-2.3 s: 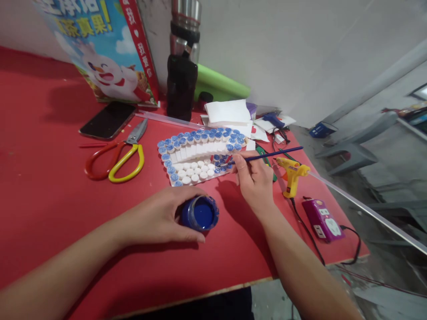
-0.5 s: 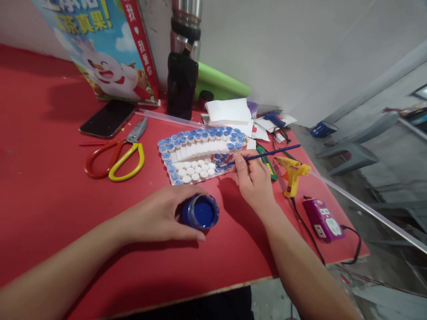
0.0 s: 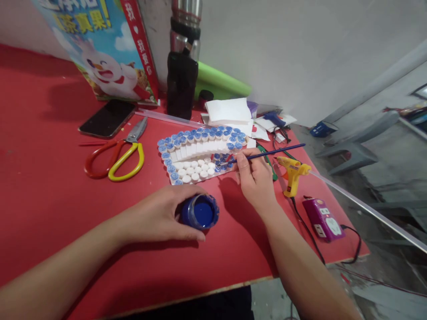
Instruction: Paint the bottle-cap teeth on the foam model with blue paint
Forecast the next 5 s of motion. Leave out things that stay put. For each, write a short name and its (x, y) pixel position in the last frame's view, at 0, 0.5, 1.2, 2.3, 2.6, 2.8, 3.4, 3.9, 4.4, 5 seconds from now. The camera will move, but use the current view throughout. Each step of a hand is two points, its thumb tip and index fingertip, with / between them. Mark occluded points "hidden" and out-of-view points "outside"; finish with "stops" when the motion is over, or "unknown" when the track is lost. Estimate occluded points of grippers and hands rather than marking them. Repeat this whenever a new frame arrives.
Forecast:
blue paintbrush: (262, 155) (258, 156) (259, 154) (260, 153) (263, 152) (260, 153) (262, 153) (281, 158) (256, 178) (247, 177)
right hand: (239, 156)/(237, 162) (235, 158)/(233, 163) (235, 156)/(234, 163) (238, 154)/(236, 162) (240, 155)/(237, 161) (239, 156)/(236, 162) (240, 156)/(238, 162) (263, 155)/(254, 167) (221, 186)/(218, 193) (215, 186)/(214, 194)

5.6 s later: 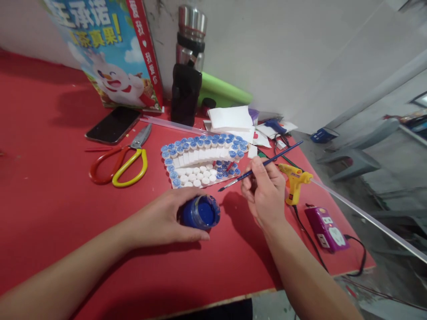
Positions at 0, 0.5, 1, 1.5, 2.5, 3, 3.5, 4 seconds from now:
blue paintbrush: (262, 165) (266, 161) (260, 160) (258, 159) (254, 160) (261, 161) (258, 161) (262, 161)
right hand: (255, 156)/(252, 172) (242, 162)/(239, 167) (236, 162)/(235, 167) (237, 162)/(234, 166) (230, 164)/(228, 168) (236, 163)/(234, 167) (231, 165)/(229, 168) (239, 161)/(235, 166)

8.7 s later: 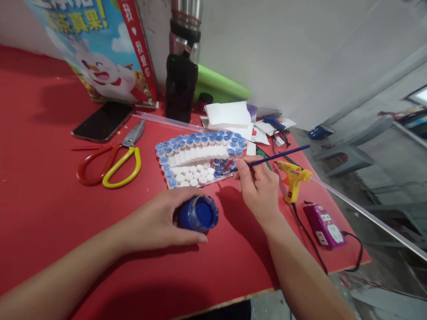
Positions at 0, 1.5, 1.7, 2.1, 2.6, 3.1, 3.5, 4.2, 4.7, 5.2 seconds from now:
blue paintbrush: (264, 160) (260, 162) (265, 161) (262, 161) (263, 162) (261, 162) (274, 162) (281, 158) (284, 163) (259, 182)
right hand: (239, 163)/(236, 167) (236, 165)/(234, 169) (237, 164)/(235, 169) (237, 163)/(235, 168) (238, 163)/(235, 167) (236, 164)/(234, 169) (246, 162)/(243, 167) (273, 150)/(267, 164) (267, 162)/(259, 173) (225, 193)/(224, 203)

